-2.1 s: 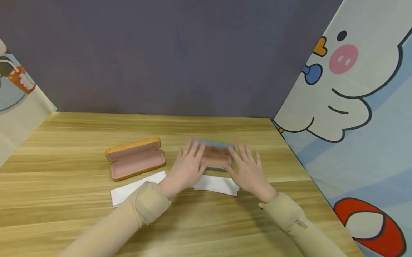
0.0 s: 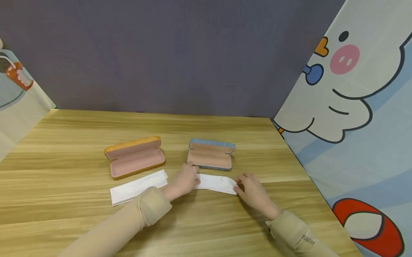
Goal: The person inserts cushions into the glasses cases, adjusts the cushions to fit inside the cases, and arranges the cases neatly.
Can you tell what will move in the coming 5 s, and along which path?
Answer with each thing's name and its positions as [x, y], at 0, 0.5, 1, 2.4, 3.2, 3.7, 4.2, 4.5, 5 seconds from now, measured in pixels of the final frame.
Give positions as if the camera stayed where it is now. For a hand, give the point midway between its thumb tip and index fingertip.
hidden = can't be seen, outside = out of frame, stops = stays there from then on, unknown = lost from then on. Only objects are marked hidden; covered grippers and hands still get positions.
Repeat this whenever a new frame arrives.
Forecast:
folded white cloth: [216, 183] [216, 183] [215, 182] [211, 159] stops
left hand: [200, 180] [198, 180] [197, 177] [192, 155] [191, 155] [193, 156] [193, 154] [194, 146] [193, 142]
right hand: [237, 188] [237, 186] [237, 183] [231, 159] [229, 161] [230, 161] [233, 164] [229, 160] [231, 149]

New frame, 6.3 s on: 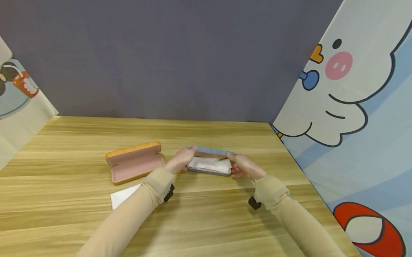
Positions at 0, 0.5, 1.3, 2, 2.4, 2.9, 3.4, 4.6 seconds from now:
left hand: [194, 147] [193, 150] [193, 154] [193, 158] [193, 161] [193, 161] [192, 159] [137, 167]
right hand: [230, 157] [230, 160] [231, 162] [231, 164] [228, 166] [229, 167] [228, 168] [186, 163]

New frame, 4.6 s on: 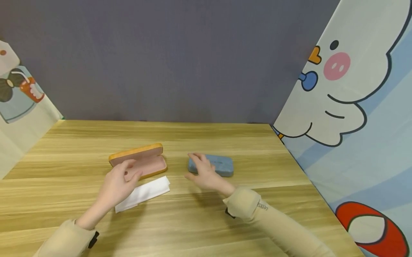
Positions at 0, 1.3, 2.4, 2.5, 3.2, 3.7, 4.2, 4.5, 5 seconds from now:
folded white cloth: [144, 193] [140, 194] [140, 191] [139, 190] [136, 171] stops
left hand: [139, 168] [120, 197] [119, 200] [118, 198] [112, 175] [113, 175] [115, 174] [115, 173] [110, 165]
right hand: [187, 164] [156, 180] [162, 180] [161, 178] [157, 162] [157, 161] [158, 160] [156, 162] [161, 154]

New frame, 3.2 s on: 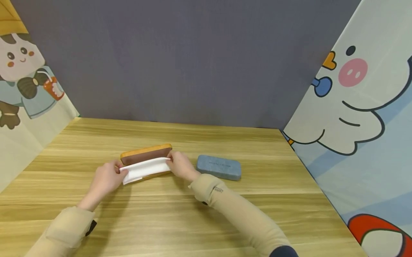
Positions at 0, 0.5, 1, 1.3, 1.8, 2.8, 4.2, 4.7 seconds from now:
left hand: [124, 173] [124, 173] [126, 172] [126, 171] [122, 163] [123, 157] [126, 171] [127, 174]
right hand: [167, 162] [167, 161] [167, 160] [166, 161] [171, 154] [169, 148] [169, 160] [170, 164]

